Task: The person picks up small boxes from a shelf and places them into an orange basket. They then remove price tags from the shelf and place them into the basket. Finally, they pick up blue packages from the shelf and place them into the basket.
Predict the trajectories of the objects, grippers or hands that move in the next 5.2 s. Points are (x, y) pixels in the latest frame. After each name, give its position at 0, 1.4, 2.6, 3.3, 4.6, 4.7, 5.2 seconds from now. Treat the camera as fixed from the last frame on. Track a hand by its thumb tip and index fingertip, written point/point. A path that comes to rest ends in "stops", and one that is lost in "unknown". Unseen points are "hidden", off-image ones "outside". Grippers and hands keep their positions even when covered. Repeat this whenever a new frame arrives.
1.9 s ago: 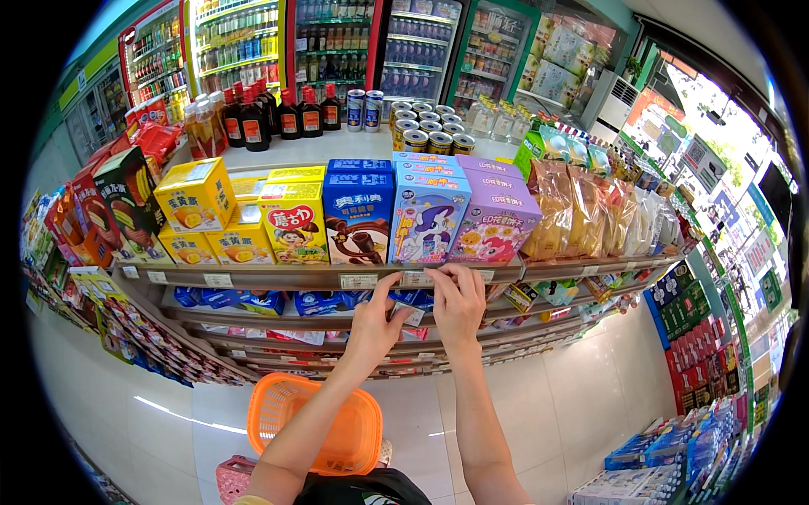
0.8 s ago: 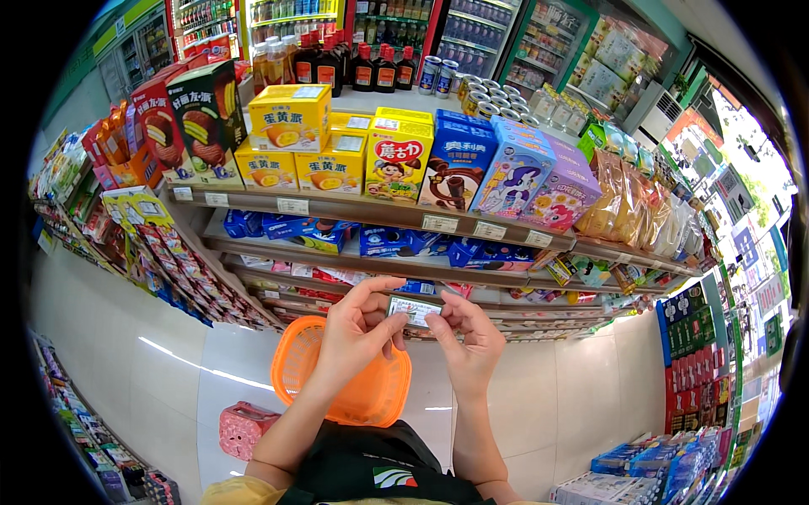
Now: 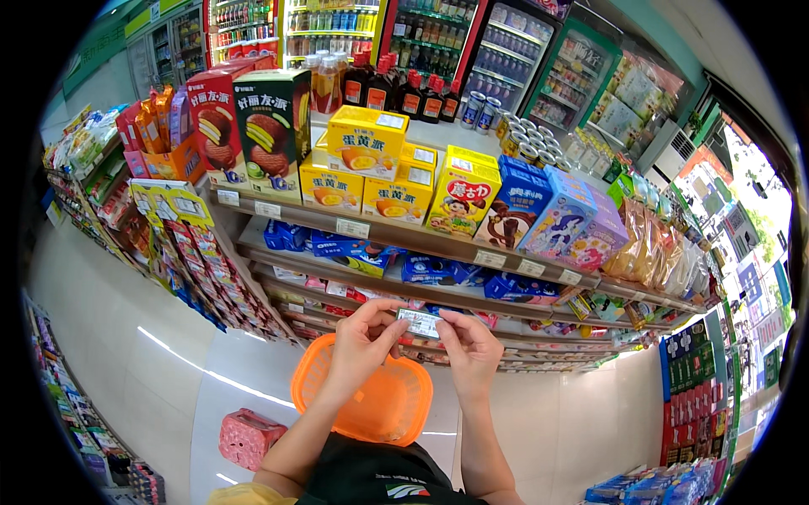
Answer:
small white price tag: (420, 323) (443, 241) (440, 244) stops
left hand: (405, 325)/(404, 306) (424, 239)/(429, 232) (420, 244)/(424, 236) (421, 250)/(425, 239) (396, 428)/(392, 425) (399, 427)/(396, 425) (367, 367)/(363, 338)
right hand: (440, 323)/(443, 312) (461, 247)/(462, 241) (458, 254)/(456, 243) (460, 257)/(457, 244) (407, 423)/(407, 420) (408, 421)/(407, 419) (399, 389)/(394, 388)

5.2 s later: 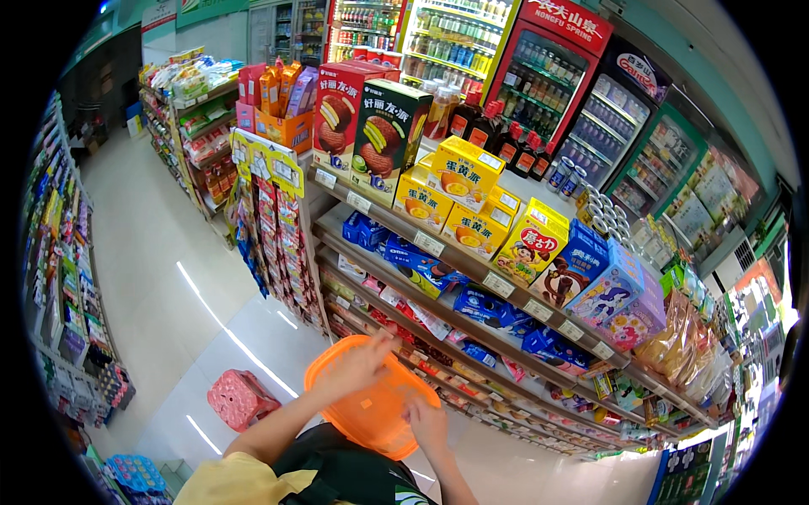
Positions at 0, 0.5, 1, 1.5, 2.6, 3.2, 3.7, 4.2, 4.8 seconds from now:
blue Oreo box: (399, 250) (401, 254) (372, 274) (361, 347) (368, 365) stops
blue Oreo box: (372, 236) (372, 236) (372, 236) (372, 236) (372, 236) (372, 236) (372, 239) (366, 272) (355, 336)
left hand: (389, 373)/(397, 346) (400, 269)/(399, 234) (381, 291)/(375, 263) (364, 359)/(362, 341) (361, 375)/(364, 356) (367, 294)/(360, 279) (382, 249)/(367, 229) (346, 299)/(334, 275) (340, 347)/(339, 319)
right hand: (409, 405)/(406, 403) (396, 285)/(406, 260) (380, 307)/(390, 274) (367, 365)/(371, 350) (361, 384)/(375, 365) (374, 329)/(371, 331) (370, 252)/(389, 242) (366, 292)/(394, 276) (376, 357)/(394, 348)

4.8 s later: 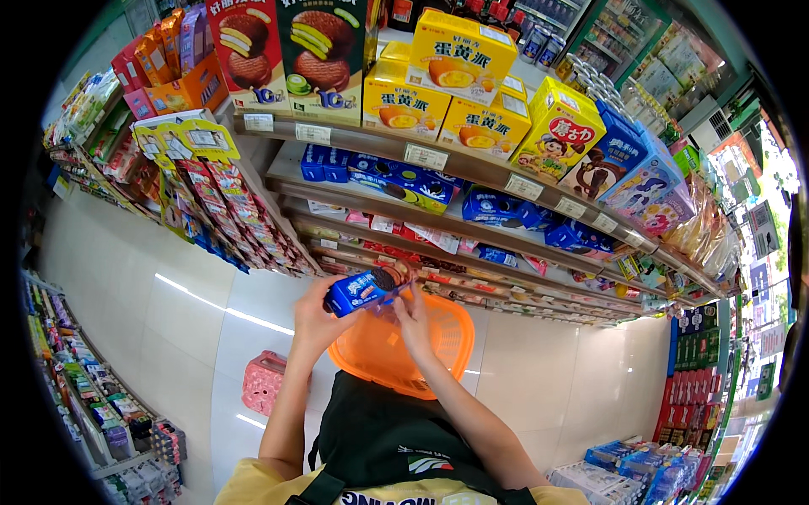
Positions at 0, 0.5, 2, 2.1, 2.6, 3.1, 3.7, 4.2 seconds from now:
blue Oreo box: (367, 288) (363, 328) (366, 313) (366, 312) hidden hidden hidden hidden
blue Oreo box: (488, 206) (488, 206) (488, 206) (488, 206) (488, 206) (488, 206) (488, 206) (506, 210)
left hand: (357, 310)/(343, 279) (365, 336)/(363, 315) (379, 315)/(374, 293) (377, 311)/(377, 294) (370, 309)/(377, 297) (375, 308)/(379, 294) (501, 237)/(503, 208) (518, 217)/(504, 196)
right hand: (396, 298)/(409, 279) (365, 343)/(368, 334) (379, 331)/(385, 311) (381, 332)/(388, 314) (368, 337)/(379, 315) (369, 337)/(381, 318) (514, 247)/(514, 239) (507, 232)/(524, 214)

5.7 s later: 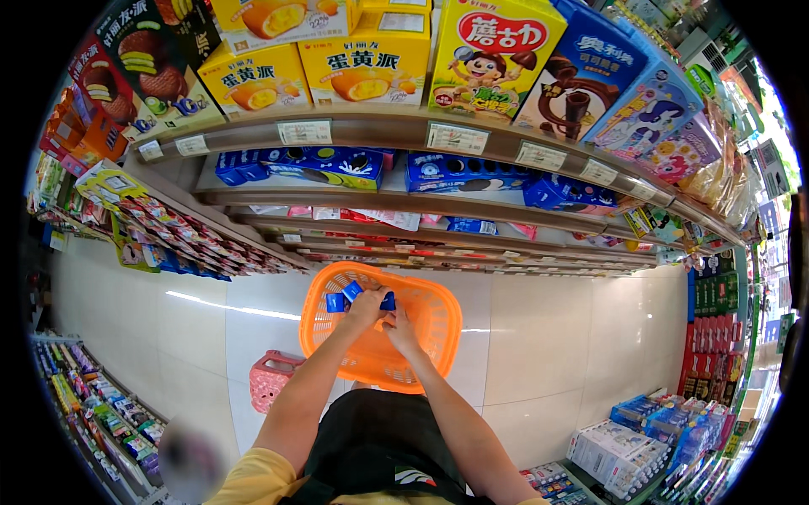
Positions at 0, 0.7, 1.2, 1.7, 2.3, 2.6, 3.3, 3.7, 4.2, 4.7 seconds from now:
blue Oreo box: (544, 192) (544, 192) (544, 192) (544, 192) (520, 183) (505, 196) (363, 312) (357, 329) (348, 330) (345, 327)
left hand: (385, 315)/(386, 295) (382, 300)/(388, 282) (415, 296)/(409, 294) (543, 210)/(523, 168) (514, 193)/(496, 168) (472, 215)/(458, 190) (354, 327)/(342, 299) (354, 341)/(347, 316) (351, 340)/(343, 313) (339, 332)/(338, 311)
right hand: (381, 321)/(395, 296) (385, 315)/(399, 293) (408, 310)/(409, 298) (556, 226)/(561, 205) (517, 220)/(538, 188) (488, 230)/(516, 194) (388, 320)/(404, 295) (362, 336)/(372, 321) (356, 342)/(352, 327) (351, 340)/(349, 325)

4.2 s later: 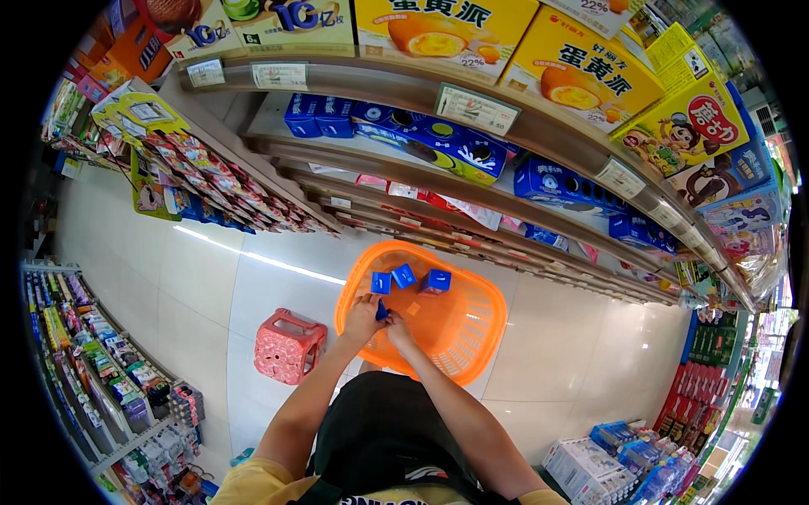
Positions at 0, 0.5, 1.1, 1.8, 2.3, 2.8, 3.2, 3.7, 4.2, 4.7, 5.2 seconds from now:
blue and lime-green Oreo box: (432, 140) (432, 140) (432, 140) (432, 140) (437, 148) (440, 160) (424, 241) (461, 306) (465, 305) (467, 304) (472, 300)
left hand: (383, 322)/(381, 293) (374, 312)/(377, 290) (384, 257)/(374, 254) (399, 143)/(354, 103) (414, 154)/(355, 96) (422, 176)/(354, 126) (422, 270)/(378, 202) (460, 319)/(471, 291) (456, 315)/(468, 294) (452, 315)/(466, 293) (461, 310)/(471, 291)
right hand: (386, 323)/(383, 306) (379, 319)/(379, 303) (400, 282)/(393, 284) (460, 189)/(496, 168) (457, 189)/(498, 166) (464, 192)/(529, 167) (444, 261)/(501, 215) (438, 314)/(464, 286) (445, 316)/(468, 294) (452, 312)/(470, 297) (457, 310)/(475, 291)

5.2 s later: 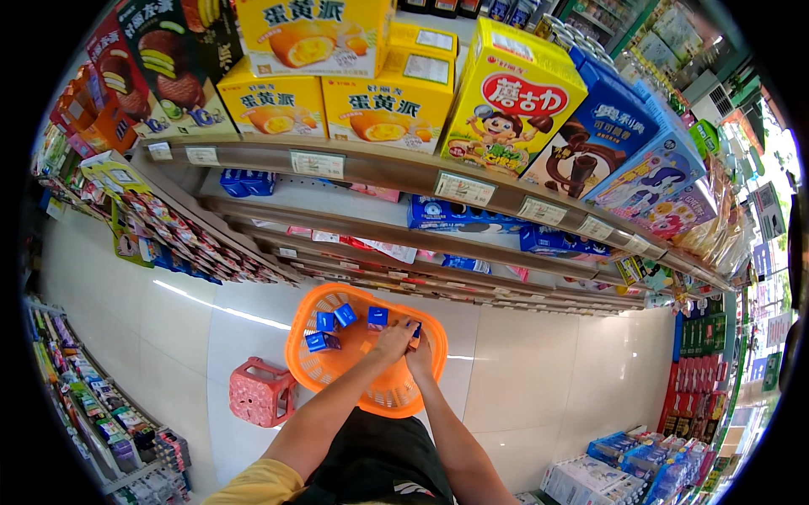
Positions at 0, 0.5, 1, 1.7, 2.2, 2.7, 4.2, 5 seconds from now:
blue and pink Oreo box: (259, 183) (259, 183) (259, 183) (259, 180) (212, 236) (282, 305) (382, 333) (347, 345)
left hand: (407, 343)/(415, 324) (385, 309)/(377, 308) (275, 190)/(254, 168) (274, 182)/(256, 175) (185, 257)/(176, 248) (265, 307)/(250, 289) (370, 346)/(380, 330) (294, 249)/(282, 245)
right hand: (403, 343)/(420, 325) (387, 317)/(388, 308) (272, 200)/(289, 184) (265, 194)/(283, 174) (246, 252)/(249, 210) (320, 315)/(339, 283) (376, 347)/(391, 332) (317, 261)/(316, 259)

